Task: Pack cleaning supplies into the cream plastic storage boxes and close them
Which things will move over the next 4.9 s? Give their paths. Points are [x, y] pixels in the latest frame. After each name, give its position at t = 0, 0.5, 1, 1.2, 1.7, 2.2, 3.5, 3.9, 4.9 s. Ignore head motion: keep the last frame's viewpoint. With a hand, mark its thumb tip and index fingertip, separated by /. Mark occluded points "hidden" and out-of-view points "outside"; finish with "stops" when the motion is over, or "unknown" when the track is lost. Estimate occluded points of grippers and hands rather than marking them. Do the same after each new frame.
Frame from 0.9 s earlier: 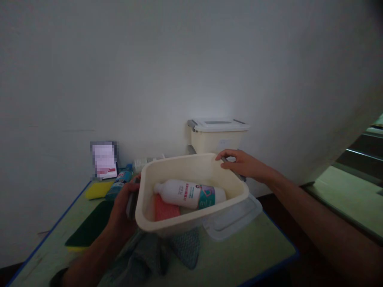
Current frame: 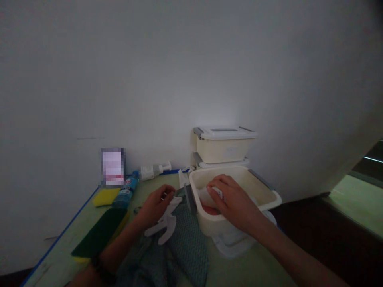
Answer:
clear pump bottle with white label: [154, 171] [154, 171] [154, 171] [154, 171] [155, 170] [138, 161] [151, 166] [150, 163] [157, 161]
left hand: [177, 193]/[176, 195] [156, 191]/[156, 188] [137, 179]/[139, 173] [146, 175]/[149, 165] [156, 173]/[156, 167] [141, 173]/[137, 154] [136, 163]/[140, 153] [129, 150]/[146, 154] [161, 181]/[147, 151]
right hand: [214, 187]/[210, 188] [178, 196]/[176, 196] [155, 210]/[157, 208] [157, 208]/[158, 209] [157, 208]/[156, 208] [155, 204]/[151, 190] [181, 146]/[186, 162] [164, 162]/[169, 146] [174, 142]/[173, 144]

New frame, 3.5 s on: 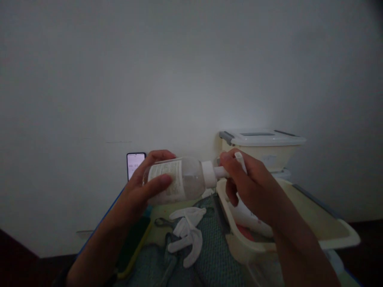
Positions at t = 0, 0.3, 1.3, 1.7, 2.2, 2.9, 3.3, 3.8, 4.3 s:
open cream plastic storage box: [281, 222] [281, 222] [281, 222] [281, 222] [281, 222] [281, 222] [275, 225] [256, 233] [205, 252]
clear pump bottle with white label: [186, 179] [185, 176] [191, 172] [186, 167] [189, 168] [221, 187] [268, 179] [272, 192] [212, 216]
left hand: [170, 175]/[171, 161] [161, 158]/[177, 162] [196, 197]/[178, 159] [187, 180]/[172, 156] [192, 182]/[173, 158] [186, 163]/[196, 167] [236, 192]/[220, 186] [210, 200]/[208, 192] [162, 217]/[162, 206]
right hand: [222, 156]/[226, 176] [206, 178]/[206, 155] [213, 150]/[208, 152] [215, 152]/[208, 148] [211, 172]/[223, 129] [222, 194]/[215, 164] [262, 193]/[257, 163] [268, 211]/[258, 174] [206, 248]/[200, 196]

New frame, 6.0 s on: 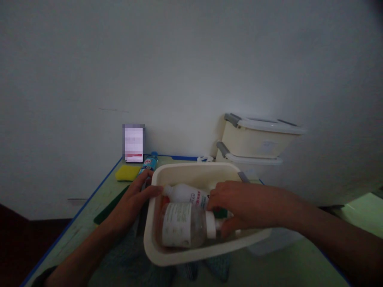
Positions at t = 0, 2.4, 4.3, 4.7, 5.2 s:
open cream plastic storage box: [205, 214] [230, 200] [273, 194] stops
clear pump bottle with white label: [191, 226] [253, 201] stops
white pump head with dip tube: [205, 159] [205, 159] [205, 159] [205, 159] [193, 157]
left hand: [162, 186]/[161, 178] [186, 168]/[182, 170] unknown
right hand: [221, 237]/[213, 220] [265, 172]/[254, 157] [235, 181]/[230, 184] [231, 175]/[227, 177] [218, 158]/[218, 162]

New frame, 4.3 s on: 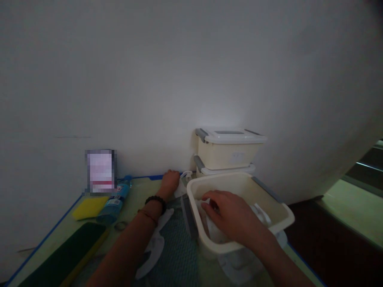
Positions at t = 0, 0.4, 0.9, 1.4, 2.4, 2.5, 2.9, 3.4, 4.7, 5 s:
white pump head with dip tube: [187, 175] [187, 175] [166, 176] [111, 141] hidden hidden hidden hidden [174, 173] hidden
right hand: [205, 203]/[203, 205] [200, 196]/[198, 198] [189, 178]/[191, 181] [165, 176]/[169, 161] [179, 182]/[174, 178] [187, 173]/[182, 165] [166, 198]/[167, 189] [169, 185]/[171, 161] [184, 165]/[189, 151] [168, 189]/[165, 171]

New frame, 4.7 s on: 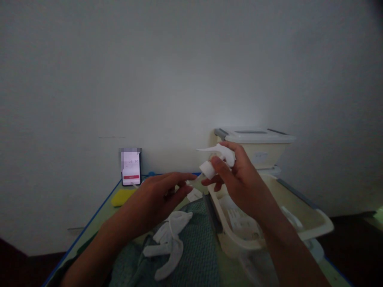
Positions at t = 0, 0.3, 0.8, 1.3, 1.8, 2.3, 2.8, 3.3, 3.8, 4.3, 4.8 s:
white pump head with dip tube: [217, 159] [203, 170] [208, 175] [208, 178] [211, 185] [227, 172] [221, 173] [216, 169] [214, 169] [208, 178] [204, 179]
left hand: [187, 188]/[195, 180] [182, 181]/[184, 180] [184, 186]/[188, 183] [182, 188]/[182, 189] [185, 198]/[187, 196] [174, 178]/[179, 177] [177, 171]/[175, 167] [167, 165]/[166, 158] [174, 182]/[184, 176] [180, 181]/[183, 178] [183, 181]/[183, 189]
right hand: [214, 159]/[215, 147] [199, 181]/[194, 165] [197, 191]/[190, 176] [197, 193]/[191, 176] [199, 201]/[193, 181] [214, 180]/[222, 183] [206, 183]/[213, 181] [201, 185]/[205, 172] [212, 167]/[208, 172] [207, 182]/[201, 180] [204, 177]/[199, 170]

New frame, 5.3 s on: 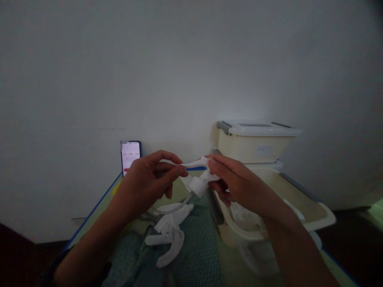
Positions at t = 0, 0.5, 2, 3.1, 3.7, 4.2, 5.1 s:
white pump head with dip tube: [203, 172] [202, 177] [206, 174] [202, 179] [216, 170] [213, 185] [209, 180]
left hand: [187, 169]/[181, 168] [188, 174]/[186, 167] [187, 178]/[191, 165] [182, 159]/[191, 172] [179, 158]/[187, 167] [193, 175]/[187, 191] [190, 172]/[188, 175]
right hand: [207, 162]/[203, 176] [203, 171]/[203, 180] [209, 177]/[207, 174] [200, 182]/[205, 183] [214, 168]/[225, 177] [203, 178]/[199, 182] [203, 175]/[197, 179]

